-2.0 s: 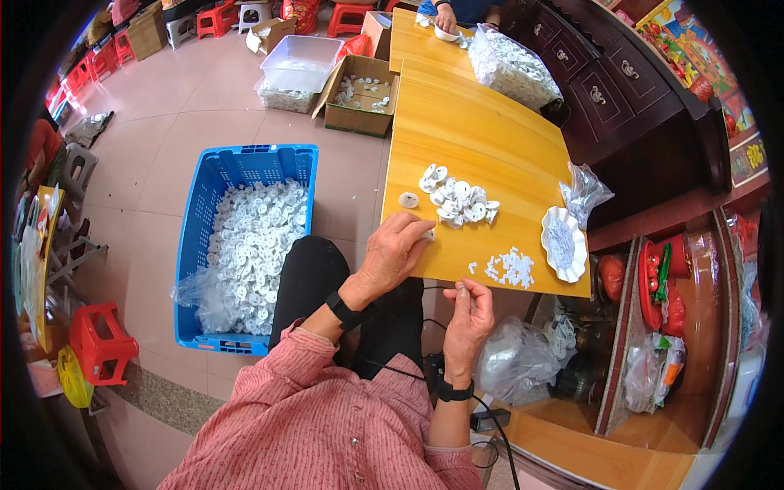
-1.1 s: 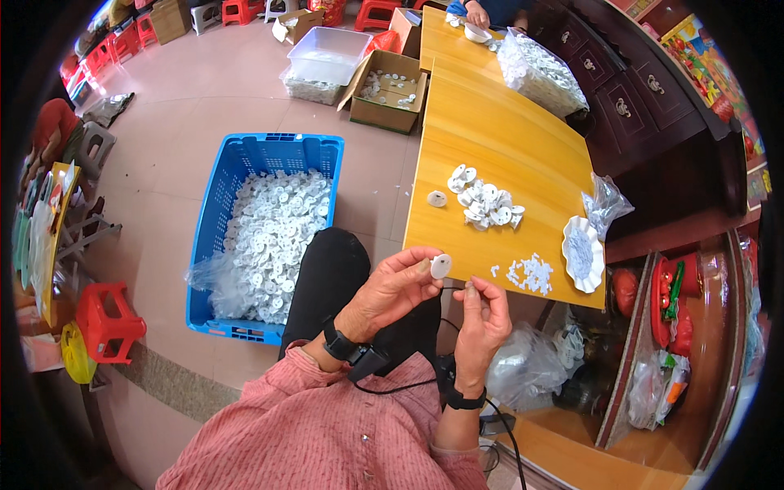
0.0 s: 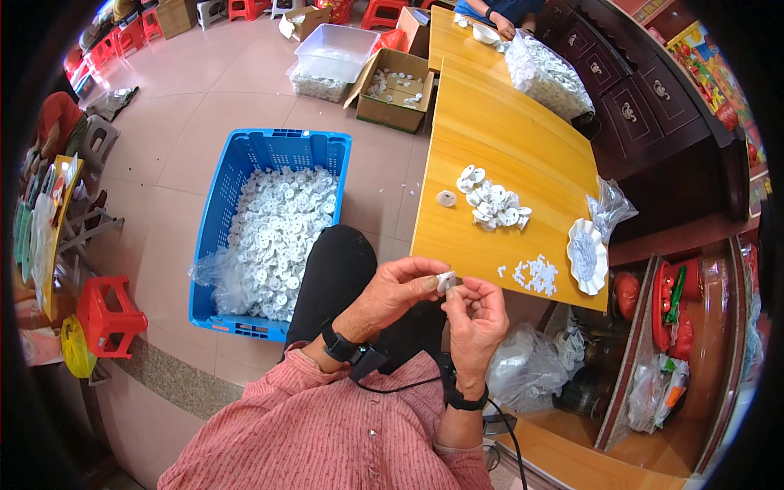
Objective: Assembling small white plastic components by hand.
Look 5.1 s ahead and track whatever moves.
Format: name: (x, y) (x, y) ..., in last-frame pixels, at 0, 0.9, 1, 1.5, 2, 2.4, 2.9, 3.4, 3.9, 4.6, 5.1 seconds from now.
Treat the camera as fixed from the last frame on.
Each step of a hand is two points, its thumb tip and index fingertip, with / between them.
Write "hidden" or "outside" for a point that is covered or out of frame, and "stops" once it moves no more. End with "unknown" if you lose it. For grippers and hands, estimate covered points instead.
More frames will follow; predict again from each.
white plastic disc: (446, 282) (437, 277) (436, 277) (438, 282) (437, 280) (431, 273) hidden hidden hidden hidden hidden
white plastic disc: (446, 197) (446, 197) (446, 197) (446, 197) (446, 197) (446, 197) (446, 197) (446, 197) (443, 222) (439, 259) (432, 268)
small white plastic pin: (501, 272) (501, 272) (501, 272) (501, 272) (501, 272) (501, 272) (501, 272) (501, 272) (500, 271) (478, 282) (458, 283)
left hand: (431, 280)/(443, 267) (423, 278)/(436, 265) (422, 276)/(435, 264) (426, 281)/(437, 268) (421, 278)/(436, 266) (414, 270)/(426, 256) (305, 214)/(335, 208) (438, 211)/(437, 196) (446, 215)/(454, 202) (437, 253)/(435, 249) (426, 264)/(437, 250)
right hand: (453, 291)/(465, 281) (455, 287)/(457, 284) (452, 289)/(453, 288) (443, 291)/(448, 296) (446, 286)/(445, 289) (441, 285)/(441, 286) (428, 285)/(430, 287) (476, 287)/(482, 280) (490, 290)/(499, 277) (478, 286)/(483, 283) (460, 287)/(463, 280)

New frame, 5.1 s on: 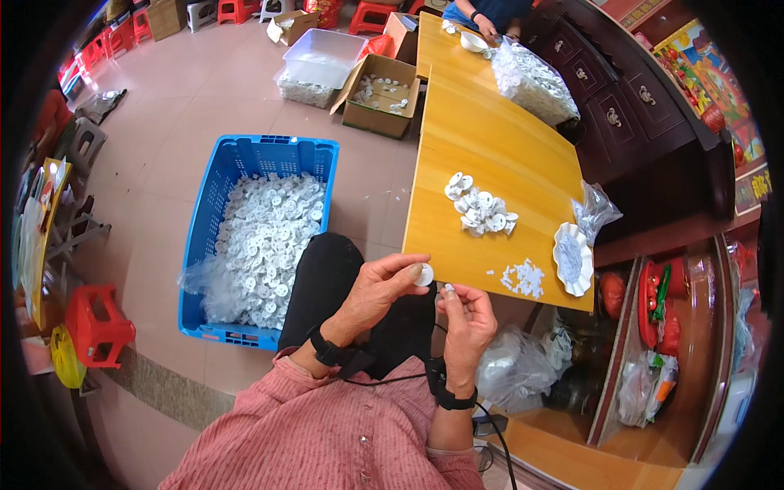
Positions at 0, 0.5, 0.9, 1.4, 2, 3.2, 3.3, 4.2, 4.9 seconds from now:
white plastic disc: (423, 274) (425, 276) (426, 281) (423, 283) (422, 285) stops
left hand: (417, 270)/(427, 256) (417, 282)/(426, 258) (419, 288)/(428, 266) (415, 288)/(424, 270) (413, 288)/(424, 270) (412, 288)/(424, 271) (413, 289)/(423, 273) (411, 292)/(420, 271) (412, 303)/(420, 278)
right hand: (451, 292)/(453, 285) (450, 292)/(453, 280) (445, 291)/(447, 283) (444, 289)/(446, 287) (443, 293)/(446, 287) (436, 295)/(440, 293) (434, 296)/(437, 294) stops

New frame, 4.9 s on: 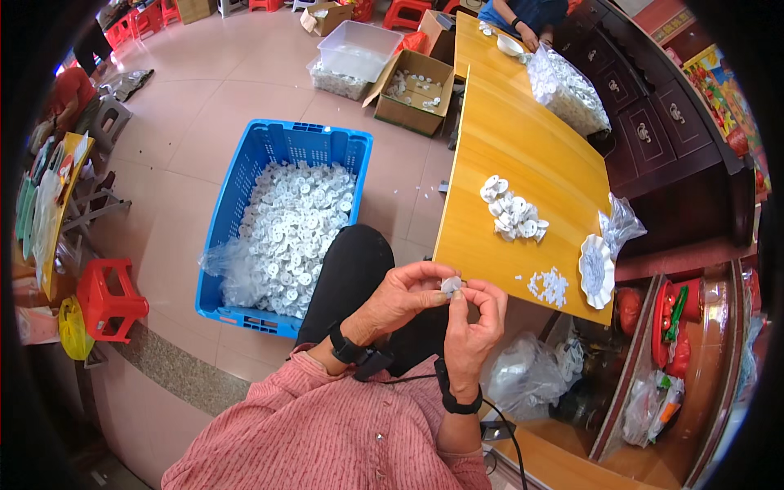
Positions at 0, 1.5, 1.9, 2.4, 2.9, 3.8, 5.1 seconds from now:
white plastic disc: (451, 285) (444, 282) (441, 284) (401, 244) hidden hidden hidden
left hand: (441, 297)/(451, 273) (434, 290)/(444, 268) (430, 289)/(442, 269) (385, 242)/(400, 236) (376, 237)/(379, 228) (387, 267)/(386, 240) (384, 269)/(383, 242)
right hand: (458, 295)/(466, 296) (459, 288)/(460, 289) (450, 287)/(457, 290) (457, 290)/(457, 291) (455, 294)/(455, 297) (500, 297)/(506, 288) (484, 257)/(501, 244)

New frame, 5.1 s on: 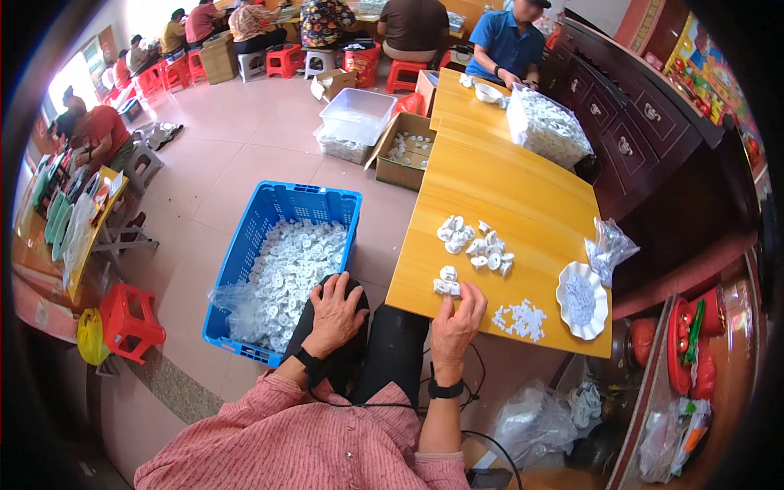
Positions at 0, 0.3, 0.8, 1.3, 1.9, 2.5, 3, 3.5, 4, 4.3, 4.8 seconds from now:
white plastic disc: (441, 287) (439, 287) (439, 287) (439, 287) (439, 287) (431, 293) (386, 320) (383, 322) (381, 321) stops
small white plastic pin: (479, 310) (479, 310) (479, 310) (479, 310) (479, 310) (479, 310) (479, 310) hidden hidden hidden (391, 328)
left hand: (362, 313)/(359, 288) (363, 316)/(360, 291) (358, 327)/(353, 301) (350, 322)/(347, 295) (350, 321)/(347, 295) (351, 315)/(346, 297) (380, 324)/(395, 314) (378, 327)/(391, 315) (377, 325)/(390, 312) stops
right hand: (449, 297)/(464, 283) (448, 297)/(459, 286) (452, 299)/(462, 286) (455, 296)/(463, 289) (460, 301)/(470, 291) (437, 305)/(441, 297) (398, 336)/(399, 326) (476, 334)/(480, 313) (472, 333)/(473, 327) (437, 330)/(436, 326) (398, 333)/(409, 319)

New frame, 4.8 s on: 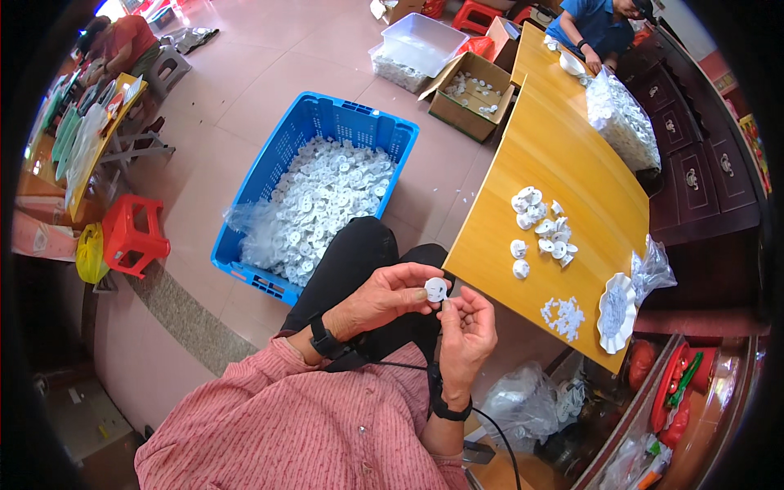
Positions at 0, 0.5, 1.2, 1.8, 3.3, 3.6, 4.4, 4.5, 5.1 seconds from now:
white plastic disc: (436, 289) (434, 293) (431, 297) (424, 297) (388, 234) hidden hidden hidden hidden
left hand: (423, 291)/(440, 273) (424, 294)/(440, 278) (429, 299)/(443, 291) (419, 285)/(437, 289) (368, 221)/(388, 220) (318, 188)/(351, 194) unknown
right hand: (447, 303)/(462, 290) (443, 304)/(453, 295) (439, 305)/(447, 296) (438, 300)/(443, 299) (436, 298)/(438, 302) (454, 295)/(457, 297) (532, 320)/(540, 306) (537, 324)/(544, 311) (517, 318)/(527, 304)

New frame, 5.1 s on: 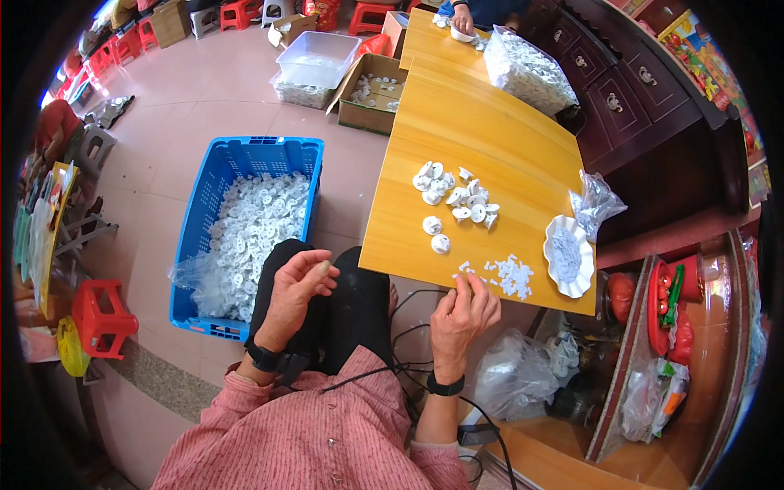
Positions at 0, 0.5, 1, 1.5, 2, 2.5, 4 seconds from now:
white plastic disc: (440, 244) (440, 244) (430, 256) (420, 269) (410, 282) (407, 285) (405, 286)
small white plastic pin: (456, 276) hidden hidden hidden (413, 290) (409, 292) hidden
left hand: (323, 265)/(329, 255) (427, 266)/(431, 251) (439, 261)/(440, 250) (406, 265)/(422, 255) (391, 274)/(409, 270) (390, 280)/(406, 272) (390, 287)/(402, 275)
right hand: (458, 293)/(463, 276) (450, 293)/(454, 290) (446, 300)/(449, 298) (436, 298)/(437, 295) (419, 298)/(420, 287) (410, 297)/(421, 285) (415, 301)/(416, 301)

